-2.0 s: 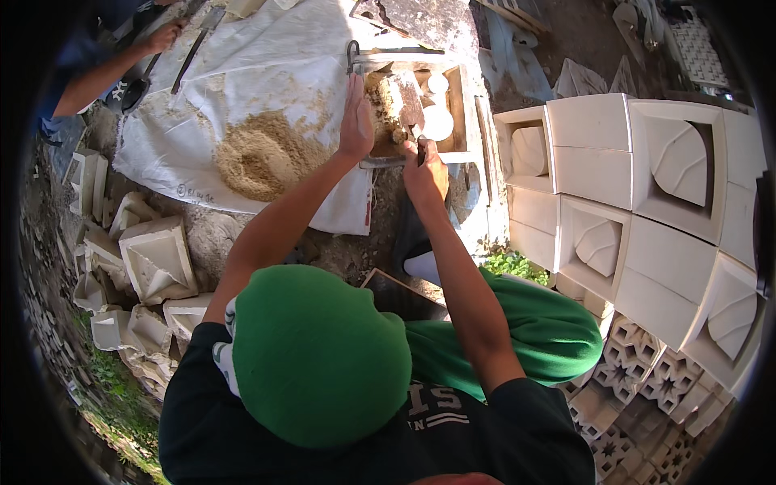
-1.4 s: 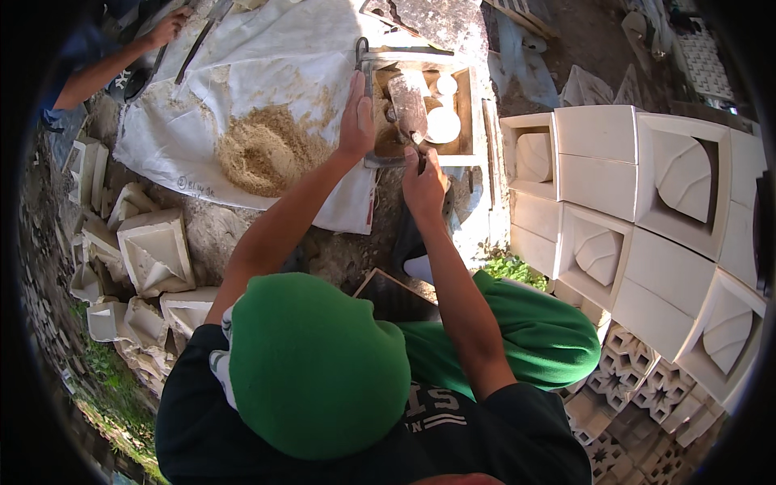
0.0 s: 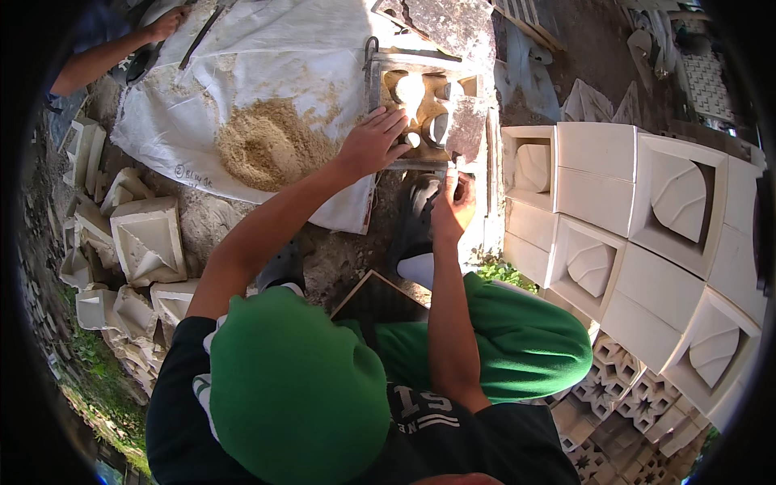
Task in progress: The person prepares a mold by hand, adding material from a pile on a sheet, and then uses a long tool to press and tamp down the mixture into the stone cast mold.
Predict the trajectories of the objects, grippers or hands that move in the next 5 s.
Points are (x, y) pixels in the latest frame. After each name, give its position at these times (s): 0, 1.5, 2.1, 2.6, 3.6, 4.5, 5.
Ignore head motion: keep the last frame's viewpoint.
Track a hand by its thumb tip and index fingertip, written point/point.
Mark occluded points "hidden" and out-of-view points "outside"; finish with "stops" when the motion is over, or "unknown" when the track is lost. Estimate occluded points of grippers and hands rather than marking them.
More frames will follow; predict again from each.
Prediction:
metal trowel with dark handle: (464, 141) (329, 168) (291, 174) (314, 145) (433, 107) (426, 106) (426, 114)
left hand: (407, 146)/(405, 119) (246, 150)/(229, 139) (269, 152)/(255, 141) (249, 137)/(241, 128) (395, 96)/(382, 62) (376, 100)/(377, 70) (389, 119)/(395, 95)
right hand: (448, 173)/(448, 177) (329, 195)/(338, 194) (291, 178)/(296, 179) (322, 165)/(322, 174) (429, 126)/(443, 135) (424, 139)/(435, 140) (430, 145)/(440, 148)

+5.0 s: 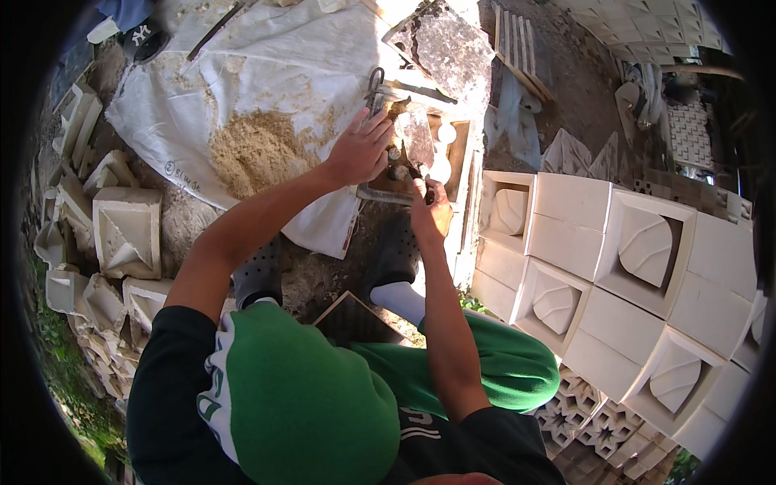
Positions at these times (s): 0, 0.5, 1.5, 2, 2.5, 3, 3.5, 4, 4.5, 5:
metal trowel with dark handle: (418, 150) (446, 162) (460, 164) (319, 154) (291, 132) (269, 159) (326, 144) (464, 153) (459, 154) (440, 167)
left hand: (384, 150)/(392, 128) (376, 201)/(370, 184) (414, 182)/(411, 159) (238, 157)/(226, 137) (247, 151)/(222, 139) (249, 151)/(238, 136) (261, 131)/(256, 116) (409, 145)/(409, 102) (403, 159)/(394, 110) (401, 188)/(396, 142)
right hand: (418, 180)/(426, 184) (438, 193)/(440, 196) (452, 193)/(452, 198) (327, 187)/(331, 187) (292, 157)/(298, 158) (270, 176)/(276, 182) (334, 169)/(330, 179) (453, 175)/(458, 181) (444, 181)/(460, 181) (426, 188)/(437, 195)

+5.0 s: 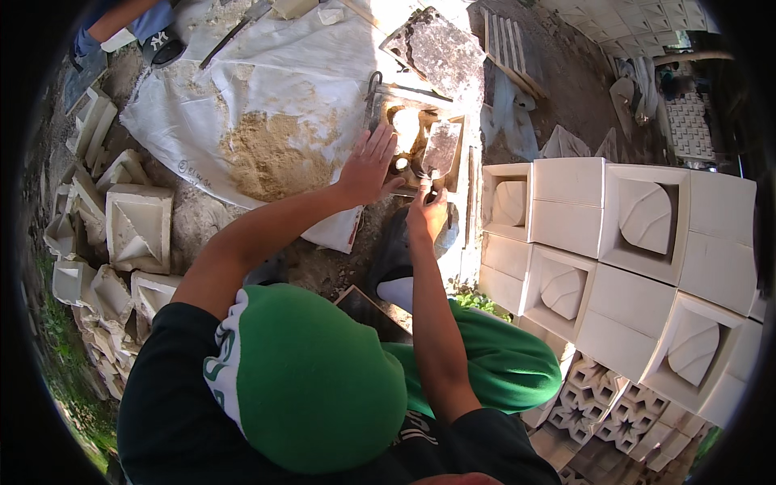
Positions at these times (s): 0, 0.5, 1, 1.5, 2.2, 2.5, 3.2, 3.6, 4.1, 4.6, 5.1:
metal trowel with dark handle: (438, 159) (450, 170) (418, 133) (430, 135) (341, 201) (314, 199) (289, 194) (285, 182) (318, 165) (444, 167) (446, 165)
left hand: (401, 181)/(394, 137) (400, 193)/(399, 149) (385, 183)/(380, 138) (372, 173)/(373, 134) (246, 152)/(235, 132) (246, 156)/(240, 140) (269, 171)/(261, 160) (268, 167)/(257, 154) (267, 138)/(262, 127) (414, 102)/(431, 85) (458, 113)/(450, 117)
right hand: (425, 178)/(437, 187) (437, 193)/(443, 198) (420, 163)/(431, 163) (424, 163)/(433, 164) (362, 216)/(366, 214) (336, 211)/(340, 210) (294, 203)/(299, 208) (288, 190)/(294, 199) (332, 187)/(332, 193) (457, 191)/(454, 198) (461, 188)/(448, 197)

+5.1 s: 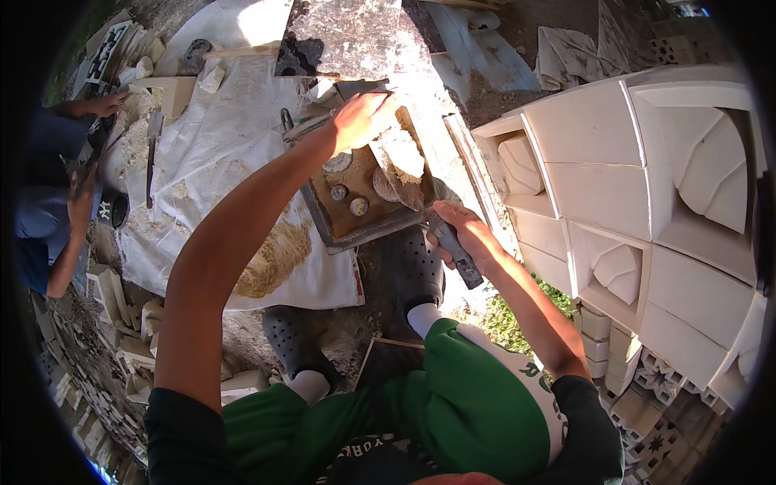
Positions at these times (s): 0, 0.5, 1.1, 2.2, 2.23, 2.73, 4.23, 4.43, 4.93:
metal trowel with dark handle: (410, 182) (421, 189) (460, 208) (338, 233) (339, 234) (284, 221) (271, 244) (288, 236) (281, 242)
white woven sack sheet: (218, 188) (218, 188) (218, 188) (218, 188) (218, 188) (218, 188) (228, 228) (227, 228) (223, 234)
left hand: (397, 104)/(394, 110) (369, 125)/(373, 103) (422, 204)/(414, 158) (227, 237)/(206, 231) (228, 238)/(207, 232) (235, 267)/(221, 257) (252, 288)/(257, 289) (253, 286)/(256, 287) (241, 287)/(247, 283)
right hand: (439, 203)/(431, 219) (454, 205)/(438, 225) (486, 223)/(465, 235) (348, 272)/(358, 252) (346, 273)/(356, 253) (302, 256)/(305, 239) (301, 253)/(295, 237) (315, 258)/(311, 242) (303, 270)/(304, 253)

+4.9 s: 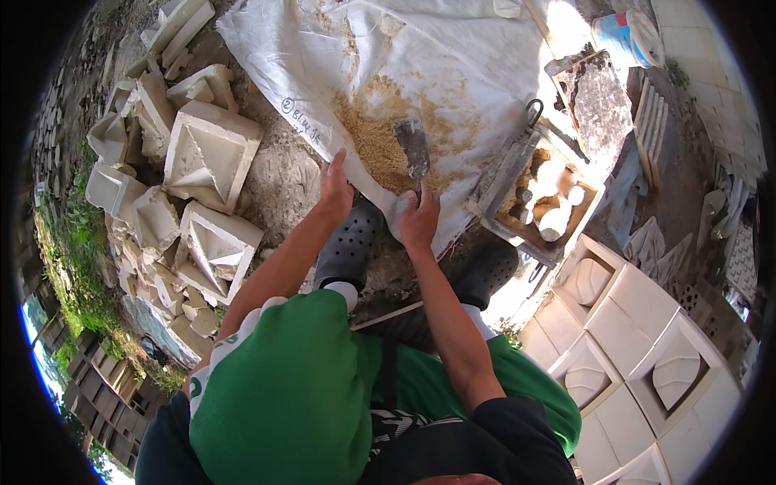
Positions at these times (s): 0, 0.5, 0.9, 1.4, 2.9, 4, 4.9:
metal trowel with dark handle: (415, 155) (400, 163) (388, 167) (484, 171) (556, 243) (495, 187) (433, 172)
white woven sack sheet: (386, 97) (395, 96) (403, 89) (403, 89) (403, 89) (403, 89) (395, 77)
left hand: (344, 150)/(345, 150) (356, 148)/(363, 150) (347, 146)/(346, 148) (476, 167)/(469, 122) (547, 163)/(561, 144) (451, 193)/(459, 174) (358, 149)/(352, 155)
right hand: (410, 193)/(421, 181) (402, 196)/(409, 185) (403, 196)/(407, 188) (483, 213)/(480, 204) (529, 253)/(537, 254) (475, 228)/(490, 218) (427, 211)/(438, 200)

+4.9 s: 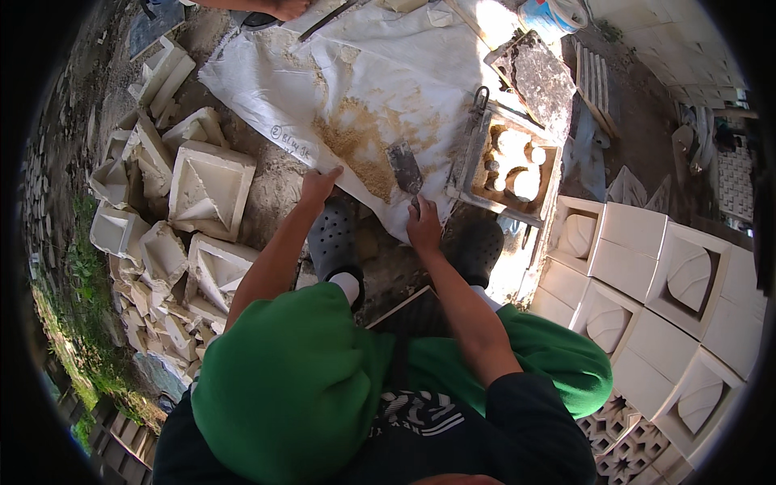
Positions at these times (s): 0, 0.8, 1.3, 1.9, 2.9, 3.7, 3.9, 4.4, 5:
metal trowel with dark handle: (407, 173) (397, 150) (380, 143) (356, 158) (518, 189) (551, 187) (572, 202) (508, 252) (418, 186)
left hand: (339, 168)/(334, 176) (328, 153)/(331, 154) (317, 153)/(327, 150) (314, 153)/(327, 147) (488, 210)/(481, 147) (489, 202)/(497, 158) (486, 207)/(498, 170) (445, 212)/(455, 185) (259, 245)/(260, 244)
right hand: (411, 208)/(419, 197) (404, 182)/(409, 173) (388, 172)/(393, 163) (371, 182)/(371, 173) (511, 218)/(519, 211) (551, 222)/(559, 212) (581, 246)/(587, 230) (535, 272)/(536, 259) (434, 216)/(435, 202)

